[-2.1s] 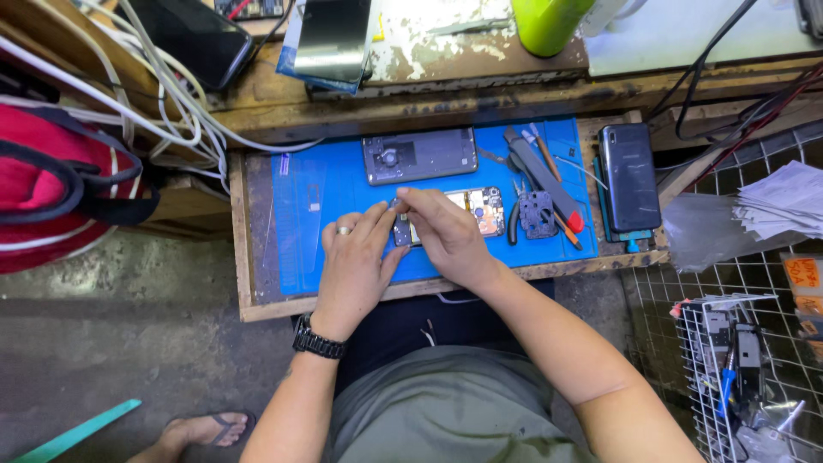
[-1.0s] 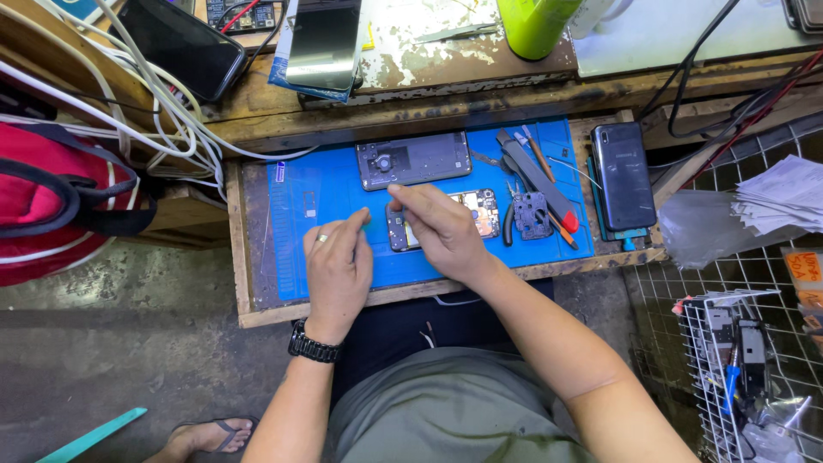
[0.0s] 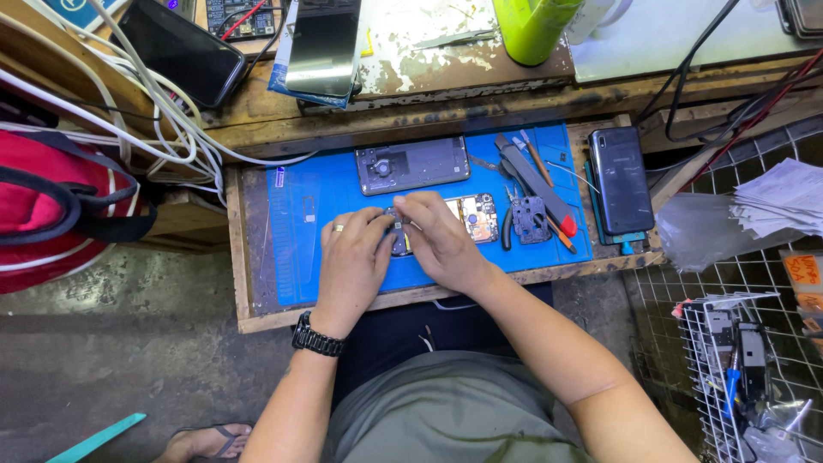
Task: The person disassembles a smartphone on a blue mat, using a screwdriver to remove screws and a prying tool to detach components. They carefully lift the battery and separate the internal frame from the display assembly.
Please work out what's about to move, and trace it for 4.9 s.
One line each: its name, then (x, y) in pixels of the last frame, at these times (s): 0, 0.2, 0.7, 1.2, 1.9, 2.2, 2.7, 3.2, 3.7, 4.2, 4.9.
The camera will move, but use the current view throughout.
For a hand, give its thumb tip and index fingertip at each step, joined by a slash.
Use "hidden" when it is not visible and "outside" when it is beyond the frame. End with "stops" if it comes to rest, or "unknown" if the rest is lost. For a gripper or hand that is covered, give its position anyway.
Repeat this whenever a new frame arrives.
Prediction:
silver precision screwdriver: (397, 213) (409, 212) (461, 200) (408, 186) (394, 189) (399, 189) (398, 189) (380, 177) (380, 175) (395, 184) (417, 185)
left hand: (393, 239)/(390, 218) (398, 239)/(393, 219) (413, 183)/(414, 178) (393, 237)/(382, 208) (397, 255)/(382, 220) (396, 257)/(382, 220) (395, 258)/(381, 221) (397, 257)/(382, 222) (393, 255)/(382, 222) (392, 219)/(390, 206) (400, 208)/(396, 207)
right hand: (407, 226)/(399, 198) (415, 222)/(416, 192) (453, 212)/(484, 176) (409, 201)/(415, 163) (401, 200)/(395, 173) (405, 198)/(400, 170) (400, 199)/(398, 171) (391, 198)/(381, 170) (398, 199)/(384, 172) (400, 195)/(392, 166) (420, 193)/(423, 156)

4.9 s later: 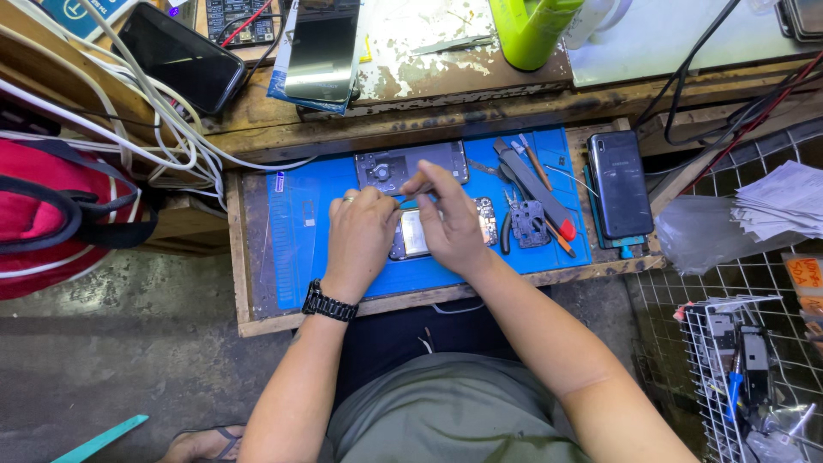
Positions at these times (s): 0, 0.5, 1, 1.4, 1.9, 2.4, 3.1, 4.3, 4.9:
silver precision screwdriver: (417, 190) (456, 178) (402, 194) (396, 191) (380, 184) (380, 183) (383, 188) (414, 188) (455, 176)
left hand: (400, 213)/(396, 212) (402, 182)/(406, 178) (401, 260)/(379, 221) (403, 265)/(379, 221) (401, 266)/(380, 223) (401, 266)/(378, 223) (399, 268)/(381, 227) (392, 217)/(386, 220) (404, 183)/(405, 175)
right hand: (420, 198)/(422, 162) (452, 189)/(471, 151) (404, 201)/(407, 168) (398, 201)/(397, 170) (387, 203)/(380, 176) (387, 205)/(377, 176) (390, 209)/(379, 183) (418, 199)/(420, 163) (450, 185)/(469, 149)

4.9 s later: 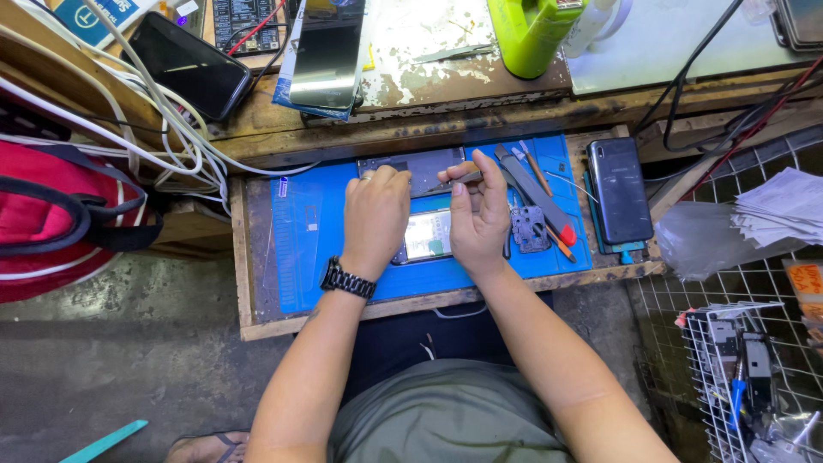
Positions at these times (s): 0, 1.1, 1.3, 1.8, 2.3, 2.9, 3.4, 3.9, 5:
silver precision screwdriver: (459, 179) (383, 219) (386, 217) (384, 219) (387, 217) (407, 216) (437, 197) (402, 217) (384, 226)
left hand: (409, 185)/(409, 177) (400, 267)/(385, 222) (400, 267)/(385, 227) (397, 265)/(385, 225) (391, 260)/(382, 224) (392, 238)/(387, 233) (403, 185)/(399, 181) (387, 258)/(384, 226) (391, 262)/(385, 228)
right hand: (454, 188)/(473, 152) (393, 236)/(381, 211) (394, 229)/(382, 204) (391, 233)/(381, 206) (393, 229)/(381, 202) (409, 223)/(413, 189) (432, 211)/(448, 172) (404, 230)/(404, 197) (392, 240)/(379, 216)

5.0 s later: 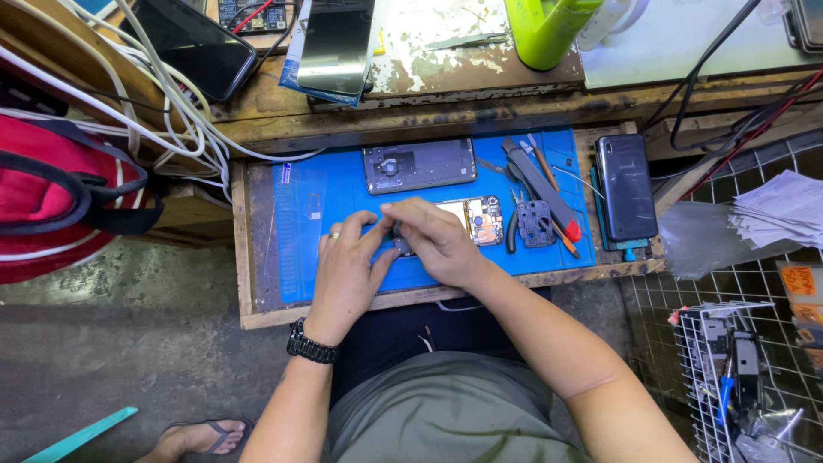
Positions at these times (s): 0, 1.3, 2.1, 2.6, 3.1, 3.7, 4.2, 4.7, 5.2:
silver precision screwdriver: (390, 217) (397, 221) (456, 198) (414, 219) (401, 228) (393, 227) (399, 225) (400, 224) (454, 209)
left hand: (395, 255)/(390, 220) (390, 247)/(389, 222) (418, 181)/(418, 170) (388, 247)/(390, 230) (405, 261)/(397, 227) (405, 259)/(396, 226) (403, 260)/(398, 225) (398, 248)/(395, 223) (412, 221)/(407, 219)
right hand: (398, 233)/(386, 207) (405, 228)/(396, 200) (448, 210)/(466, 174) (418, 230)/(415, 200) (405, 241)/(399, 220) (405, 238)/(393, 216) (407, 235)/(397, 213) (405, 239)/(399, 208) (451, 219)/(474, 188)

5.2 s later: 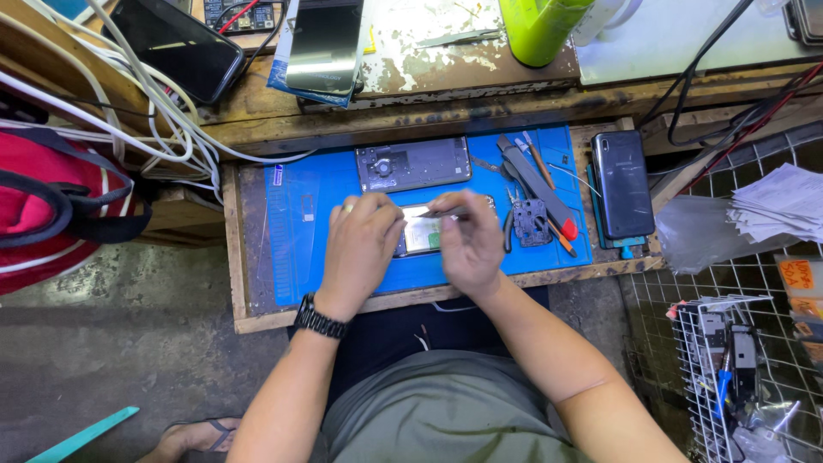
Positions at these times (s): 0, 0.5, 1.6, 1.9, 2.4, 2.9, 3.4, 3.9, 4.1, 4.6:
silver precision screwdriver: (445, 212) (423, 227) (390, 234) (389, 233) (390, 235) (392, 239) (412, 237) (466, 219) (483, 222) (476, 237)
left hand: (404, 224)/(399, 222) (401, 203)/(403, 185) (392, 265)/(386, 233) (392, 265)/(385, 232) (392, 265)/(386, 233) (390, 265)/(385, 234) (393, 262)/(387, 236) (408, 226)/(405, 224) (413, 183)/(414, 180) (402, 243)/(395, 217)
right hand: (443, 222)/(464, 191) (424, 237)/(434, 203) (400, 247)/(392, 225) (399, 252)/(385, 228) (397, 252)/(386, 229) (400, 253)/(391, 230) (415, 245)/(422, 215) (460, 229)/(495, 200) (480, 232)/(515, 203) (480, 285)/(456, 263)

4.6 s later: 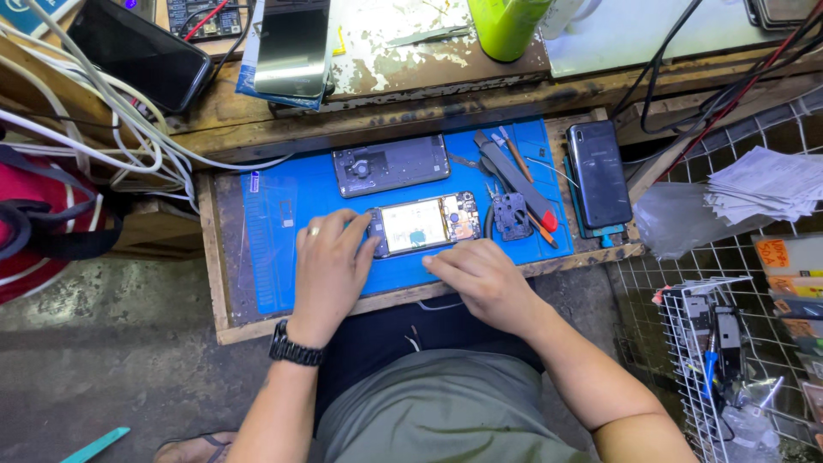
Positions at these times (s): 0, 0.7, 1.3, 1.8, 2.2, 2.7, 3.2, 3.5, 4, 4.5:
silver precision screwdriver: (451, 233) (444, 253) stops
orange-handled prying blade: (517, 156) (514, 144) (534, 144) (465, 250) (447, 285) (446, 289) (434, 271) (412, 280) stops
left hand: (376, 242)/(368, 216) (377, 258)/(367, 233) (383, 264)/(368, 228) (383, 263)/(367, 228) (383, 263)/(368, 228) (384, 263)/(368, 228) (387, 264)/(369, 223) (385, 264)/(370, 209) stops
right hand: (456, 280)/(430, 259) (522, 161)/(524, 146) (546, 155)/(536, 134) (471, 266)/(472, 256) (437, 280)/(437, 277) (434, 280)/(435, 279) (421, 272)/(416, 258) (394, 275)/(393, 260) stops

